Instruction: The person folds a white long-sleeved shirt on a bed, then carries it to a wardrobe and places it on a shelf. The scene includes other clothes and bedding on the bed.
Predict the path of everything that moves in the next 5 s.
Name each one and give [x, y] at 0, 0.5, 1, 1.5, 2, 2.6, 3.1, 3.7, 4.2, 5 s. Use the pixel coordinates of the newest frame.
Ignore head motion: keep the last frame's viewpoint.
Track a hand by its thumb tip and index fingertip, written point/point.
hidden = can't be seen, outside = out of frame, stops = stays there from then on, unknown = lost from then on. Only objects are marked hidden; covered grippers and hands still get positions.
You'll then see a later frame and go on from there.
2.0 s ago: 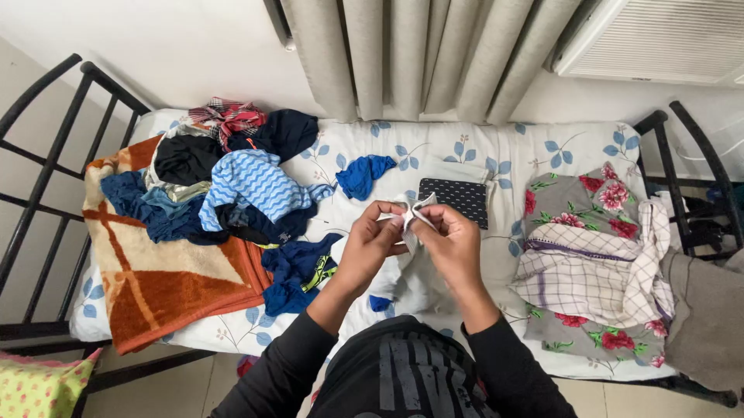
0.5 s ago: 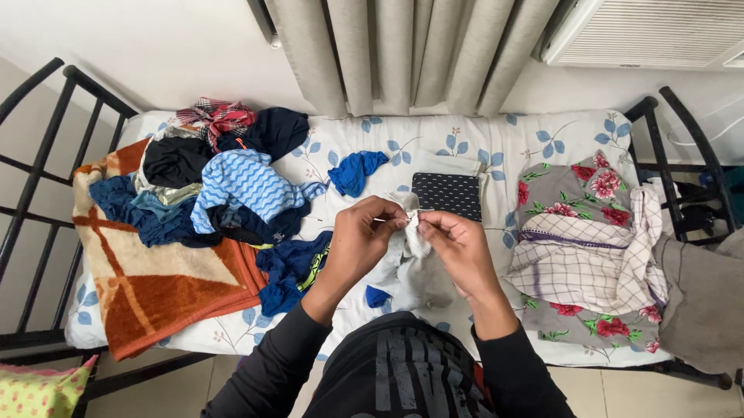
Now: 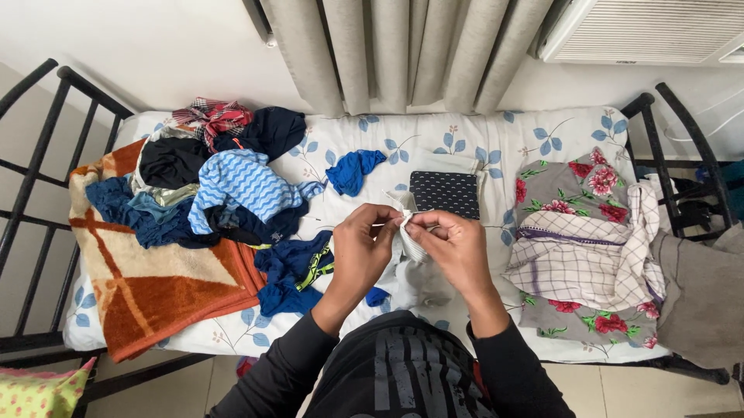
white long-sleeved shirt: [412, 265] [404, 270] [396, 263] [420, 244] [421, 235] [419, 265] [416, 266] [409, 266] [406, 267] [430, 262]
left hand: [397, 218]/[400, 216] [393, 219]/[395, 222] [384, 211]/[389, 203] [380, 210]/[392, 205] [375, 200]/[383, 173] [415, 237]/[418, 227] [420, 243]/[416, 234] [405, 251]/[406, 245] [388, 241]/[387, 235] [432, 231]/[428, 227]
right hand: [407, 231]/[411, 222] [400, 228]/[400, 232] [383, 237]/[390, 231] [464, 204]/[457, 200] [459, 193]/[467, 190] [431, 223]/[427, 211] [420, 226]/[421, 219] [409, 246]/[407, 247] [422, 239]/[416, 239] [457, 217]/[450, 215]

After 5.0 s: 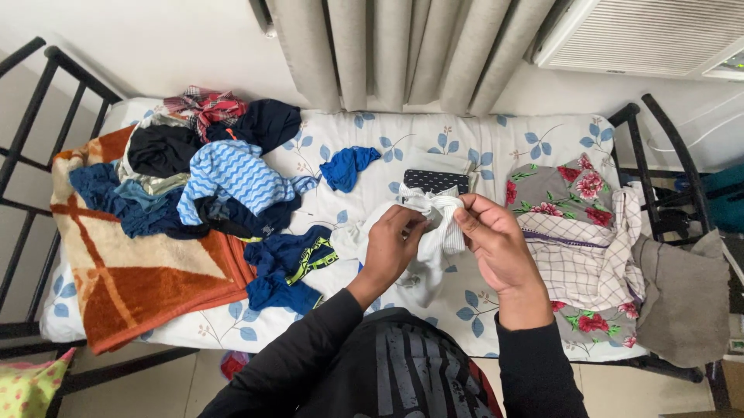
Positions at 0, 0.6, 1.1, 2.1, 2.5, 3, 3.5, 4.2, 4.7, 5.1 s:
white long-sleeved shirt: [425, 253] [416, 268] [415, 265] [418, 265] [409, 268] [411, 262] [423, 210] [396, 244] [399, 250] [402, 252]
left hand: [428, 224]/[424, 220] [414, 233]/[413, 233] [412, 229]/[411, 228] [408, 224]/[408, 228] [407, 222]/[411, 226] [413, 244]/[406, 209] [391, 139]/[388, 134] [390, 258]/[393, 259] [402, 262]/[398, 255] [397, 261]/[397, 257]
right hand: [455, 209]/[448, 207] [422, 234]/[423, 233] [424, 230]/[418, 225] [413, 229]/[415, 225] [413, 226]/[413, 227] [417, 221]/[407, 217] [483, 133]/[481, 134] [400, 260]/[402, 263] stops

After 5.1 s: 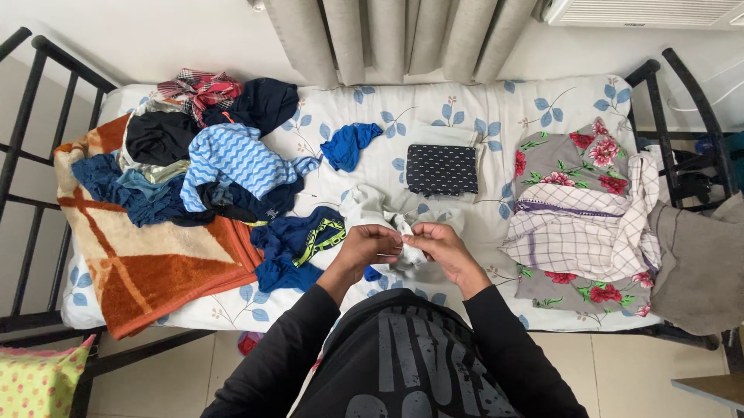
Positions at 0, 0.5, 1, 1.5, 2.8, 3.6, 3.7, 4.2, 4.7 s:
white long-sleeved shirt: [405, 232] [403, 232] [406, 237] [406, 228] [396, 213] [395, 208] [399, 208] [412, 216] [425, 164]
left hand: [399, 242]/[400, 238] [400, 235]/[395, 234] [402, 236]/[401, 232] [402, 232]/[399, 236] [401, 220]/[401, 220] [396, 220]/[394, 215] [397, 219]/[395, 213] [399, 213]/[390, 196] [361, 92]/[348, 108]
right hand: [402, 238]/[406, 238] [401, 244]/[408, 242] [415, 237]/[411, 229] [397, 241]/[401, 233] [398, 226]/[405, 224] [406, 215]/[405, 223] [405, 217]/[400, 223] [422, 189]/[416, 187] [480, 112]/[496, 111]

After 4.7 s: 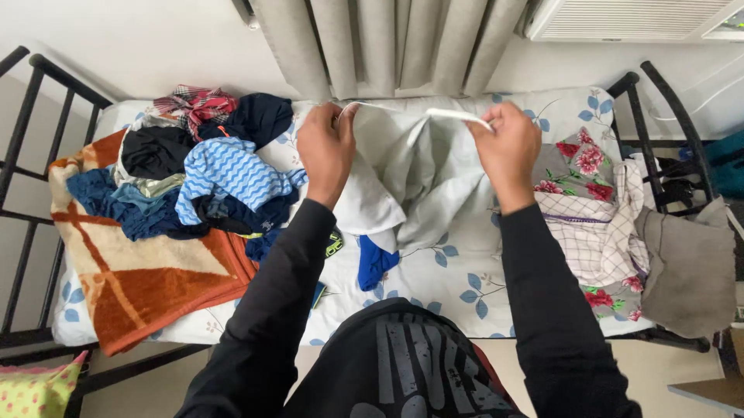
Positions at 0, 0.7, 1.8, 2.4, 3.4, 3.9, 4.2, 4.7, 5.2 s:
white long-sleeved shirt: [416, 174] [407, 253] [410, 256] [405, 263] [402, 260] [400, 258] stops
left hand: [353, 106]/[341, 121] [403, 231]/[398, 224] [398, 244]/[397, 241] [405, 240]/[406, 235] [397, 236]/[397, 231] [393, 229]/[389, 229] [395, 229]/[376, 218] [393, 224]/[374, 205] [400, 228]/[378, 210]
right hand: [468, 124]/[483, 123] [408, 228]/[408, 224] [428, 228]/[437, 229] [414, 238]/[408, 240] [406, 237]/[401, 230] [397, 232]/[397, 225] [401, 227]/[401, 223] [398, 229]/[401, 220] [404, 227]/[406, 224]

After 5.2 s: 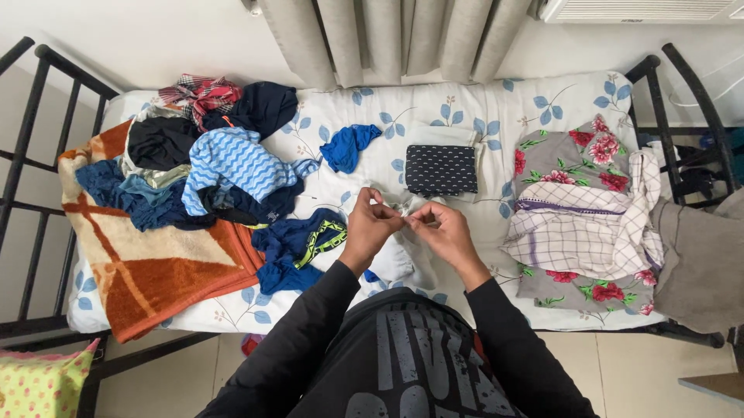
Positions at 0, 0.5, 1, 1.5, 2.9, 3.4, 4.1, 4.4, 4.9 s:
white long-sleeved shirt: [402, 246] [404, 239] [425, 242] [421, 232] [412, 249] [407, 251] [402, 251] [395, 253] [394, 249]
left hand: [404, 220]/[382, 201] [395, 203]/[382, 190] [413, 219]/[409, 209] [397, 204]/[397, 206] [414, 218]/[409, 226] [399, 218]/[399, 222] [396, 215]/[397, 221] [405, 216]/[405, 219] [403, 221]/[402, 218]
right hand: [408, 219]/[410, 216] [408, 221]/[405, 216] [436, 198]/[425, 191] [435, 200]/[441, 200] [409, 225]/[412, 218] [398, 226]/[403, 219] [397, 227]/[401, 222] [405, 225]/[409, 223] [399, 223]/[407, 220]

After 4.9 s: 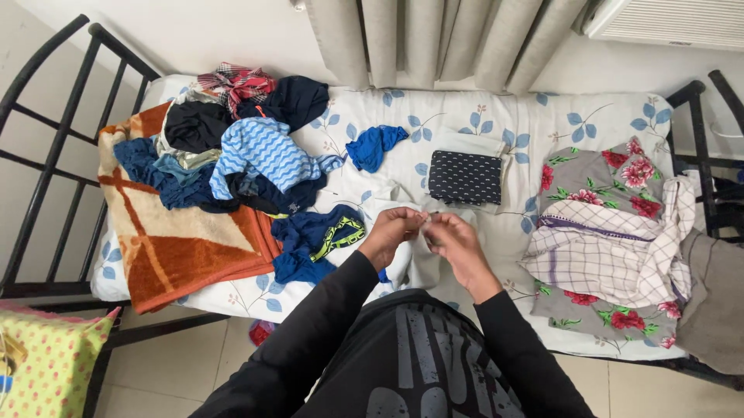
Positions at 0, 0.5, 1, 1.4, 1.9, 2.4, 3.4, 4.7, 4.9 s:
white long-sleeved shirt: [414, 250] [436, 240] [456, 189] [436, 212] [442, 235] [444, 229] [428, 250] [439, 243] [446, 241]
left hand: [425, 223]/[425, 220] [422, 227]/[425, 225] [411, 175]/[412, 160] [435, 249]/[430, 240] [406, 221]/[407, 220] [410, 215]/[399, 218] [441, 232]/[436, 222] [444, 246]/[443, 249] [451, 255]/[448, 250]
right hand: [422, 224]/[429, 222] [454, 211]/[443, 203] [501, 143]/[490, 144] [436, 230]/[433, 227] [477, 201]/[472, 193] [477, 214]/[488, 226] [442, 222]/[448, 224] [464, 219]/[466, 217] [472, 214]/[473, 211]

